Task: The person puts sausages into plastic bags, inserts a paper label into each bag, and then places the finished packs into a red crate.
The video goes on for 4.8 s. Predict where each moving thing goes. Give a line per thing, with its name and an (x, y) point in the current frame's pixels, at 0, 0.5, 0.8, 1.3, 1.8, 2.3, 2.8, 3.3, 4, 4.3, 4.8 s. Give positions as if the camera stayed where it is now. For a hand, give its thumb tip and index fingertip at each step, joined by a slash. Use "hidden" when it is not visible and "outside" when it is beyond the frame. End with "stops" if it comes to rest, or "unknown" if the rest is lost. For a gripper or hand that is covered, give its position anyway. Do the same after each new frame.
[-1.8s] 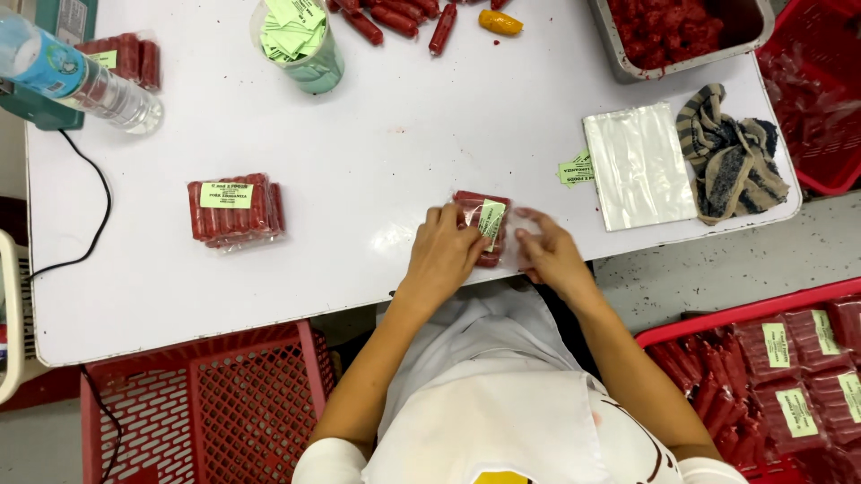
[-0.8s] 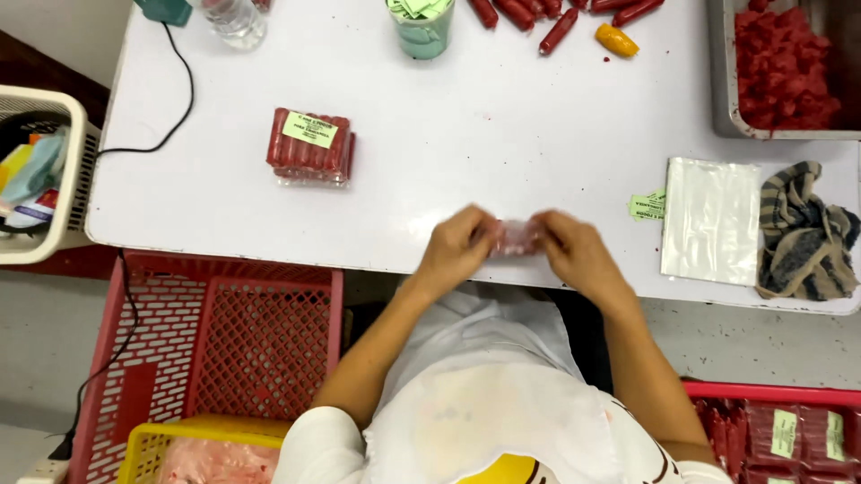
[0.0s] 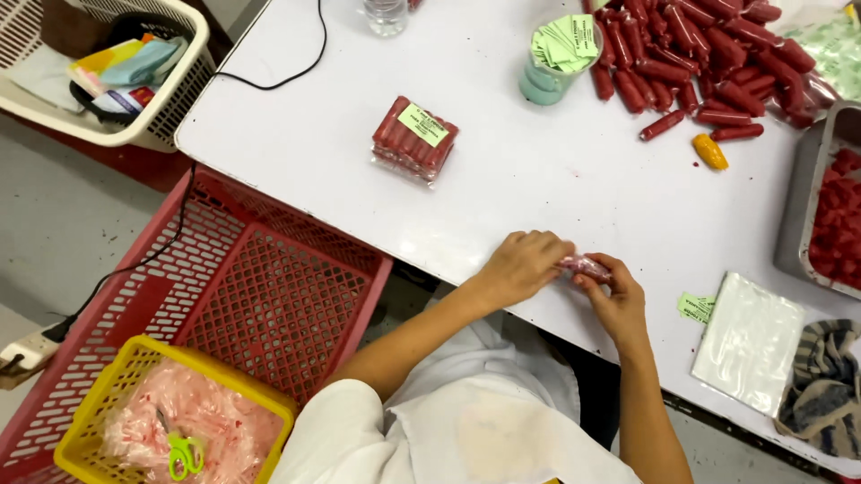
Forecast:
labelled sausage pack: (581, 266) (483, 203) (421, 120) stops
clear plastic bag: hidden hidden hidden hidden (765, 338) (775, 348) (678, 315) (603, 247) (650, 244) (652, 256) (648, 255)
left hand: (558, 273)/(571, 250) (464, 184)/(462, 150) (405, 98)/(396, 92) (571, 211)/(573, 206) (719, 374)/(725, 386) (758, 386)/(749, 386) (652, 266)/(646, 271) (608, 268)/(609, 272) (655, 289)/(664, 291) stops
right hand: (573, 280)/(588, 255) (486, 218)/(510, 179) (437, 117)/(450, 101) (651, 314)/(660, 296) (742, 441)/(771, 429) (733, 418)/(757, 404) (680, 360)/(679, 342) (598, 299)/(590, 285) outside outside outside

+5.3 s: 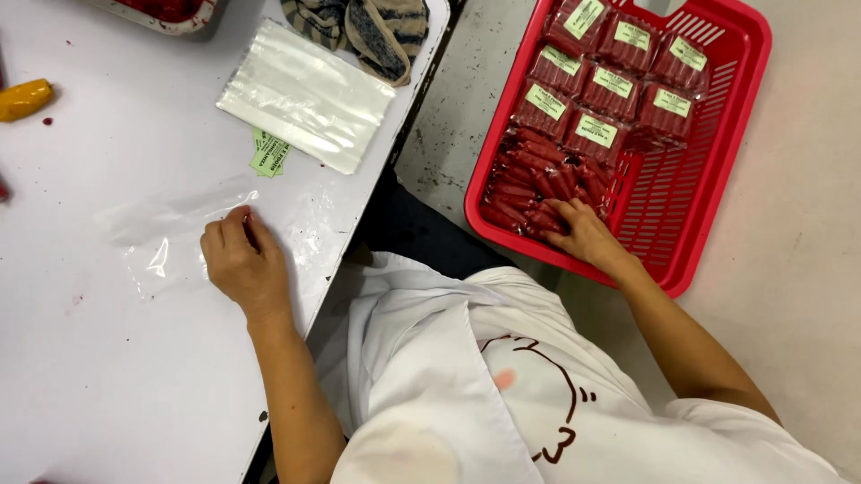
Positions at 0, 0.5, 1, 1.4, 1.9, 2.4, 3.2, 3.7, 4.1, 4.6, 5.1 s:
clear plastic bag: (178, 239) (187, 232) (184, 231) (175, 235) (167, 262) (218, 341) (206, 352) (209, 353) (241, 327) (244, 313) (239, 309)
handful of red sausages: hidden (576, 188) (559, 212) (553, 209) (442, 191) (296, 273) (243, 308) (221, 332) (242, 324) (244, 314) (238, 310)
left hand: (247, 218)/(246, 215) (248, 219)/(249, 215) (248, 217)/(249, 214) (248, 218)/(248, 215) (247, 236)/(252, 238) (250, 281)/(254, 273) (263, 298)/(264, 292) (271, 304)/(282, 299) (238, 343)/(229, 333) (222, 315)/(217, 316) (216, 316)/(207, 324)
right hand: (543, 235)/(548, 201) (571, 209)/(582, 176) (548, 236)/(554, 196) (546, 227)/(555, 193) (467, 202)/(454, 163) (317, 269)/(290, 251) (293, 301)/(263, 287) (272, 332)/(232, 305) (255, 302)/(219, 298) (274, 325)/(252, 323) (264, 295)/(236, 312)

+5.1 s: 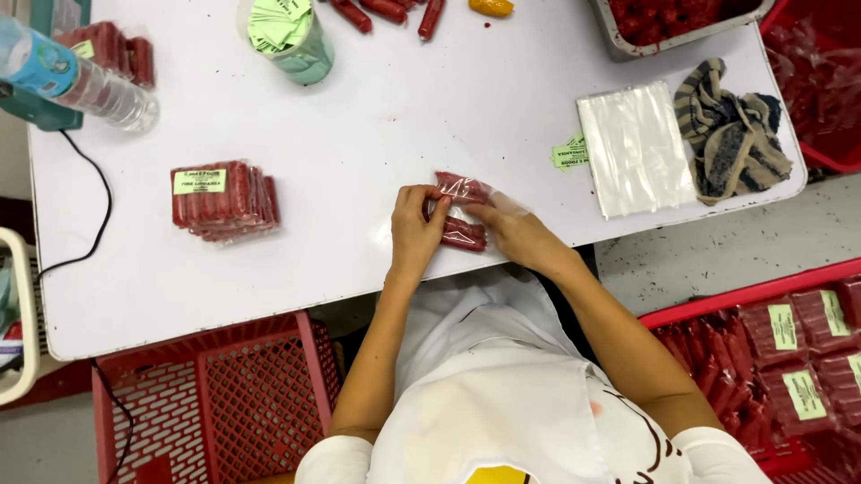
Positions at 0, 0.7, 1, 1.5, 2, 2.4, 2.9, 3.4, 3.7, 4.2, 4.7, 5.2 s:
clear plastic bag: (465, 211) (470, 211) (468, 212) (476, 211) (475, 211) (462, 208) (449, 198) (449, 192) (444, 200) stops
handful of red sausages: (460, 211) (461, 207) (460, 206) (462, 209) (463, 210) (458, 209) (444, 196) (445, 186) stops
single red sausage: hidden hidden hidden (675, 370) (513, 225) (445, 210) hidden hidden hidden hidden hidden hidden
green paper label: (570, 153) (570, 153) (570, 153) (570, 153) (570, 153) (570, 153) (570, 153) (570, 153) (570, 153) (570, 150) (578, 157) (550, 222)
left hand: (448, 201)/(438, 199) (451, 197)/(447, 192) (452, 197)/(448, 193) (434, 196)/(433, 186) (434, 212)/(428, 185) (431, 213)/(427, 187) (466, 218)/(468, 205) (472, 190)/(470, 184) (440, 253)/(441, 245) (507, 238)/(506, 220) (584, 176)/(571, 144) (534, 238)/(535, 210)
right hand: (484, 220)/(458, 210) (754, 358)/(746, 343) (643, 365)/(664, 359) (658, 370)/(670, 364) (528, 231)/(534, 218) (460, 219)/(463, 214) (478, 206)/(475, 183) (495, 227)/(489, 218) (422, 220)/(430, 181) (557, 164)/(577, 147) (593, 185)/(591, 168) (555, 223)/(552, 224)

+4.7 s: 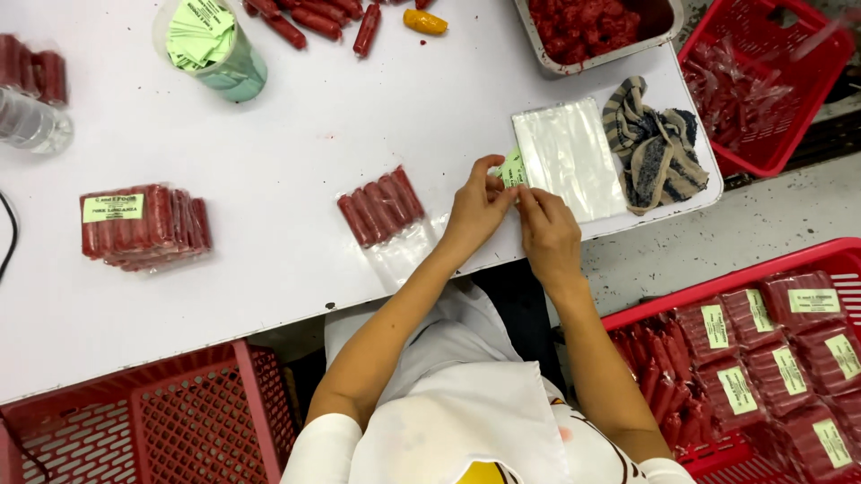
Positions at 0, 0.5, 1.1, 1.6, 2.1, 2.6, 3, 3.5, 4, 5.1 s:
stack of labelled sausage packs: (145, 227) (145, 227) (145, 227) (145, 227) (145, 227) (145, 227) (145, 227) (145, 227) (145, 227) (33, 195)
clear plastic bag: (387, 222) (385, 218) (400, 236) (415, 237) (427, 242) (397, 203) (399, 240) (404, 212) (195, 172) (63, 163)
handful of red sausages: (381, 207) (381, 207) (383, 235) (403, 238) hidden hidden hidden hidden hidden hidden
green paper label: (511, 172) (491, 236) (415, 243) (412, 240) hidden hidden hidden hidden (127, 184) outside
left hand: (514, 191)/(502, 161) (464, 256)/(463, 228) (394, 286)/(408, 272) (387, 271)/(387, 259) (450, 221)/(447, 218) (342, 231)/(330, 225) (368, 264)/(363, 254) (336, 262)/(326, 235) (47, 217)/(27, 213) outside
right hand: (523, 200)/(519, 184) (493, 238)/(490, 239) (412, 256)/(414, 259) (419, 247)/(423, 232) (467, 284)/(456, 285) (359, 217)/(359, 181) (381, 278)/(383, 260) (371, 242)/(375, 211) (133, 204)/(129, 168) outside/(42, 174)

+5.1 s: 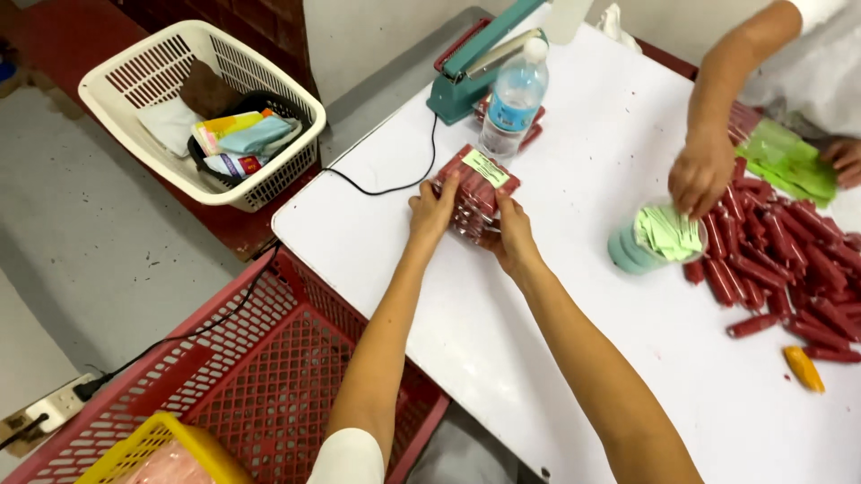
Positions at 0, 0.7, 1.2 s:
stack of labelled sausage packs: (475, 194) (427, 138) (427, 131)
clear plastic bag: (480, 177) (431, 121) (431, 122)
green paper label: (486, 168) (437, 112) (436, 114)
left hand: (460, 170)/(433, 185) (415, 114)/(375, 133) (443, 130)/(385, 151)
right hand: (501, 183)/(502, 196) (452, 125)/(463, 145) (500, 153)/(522, 141)

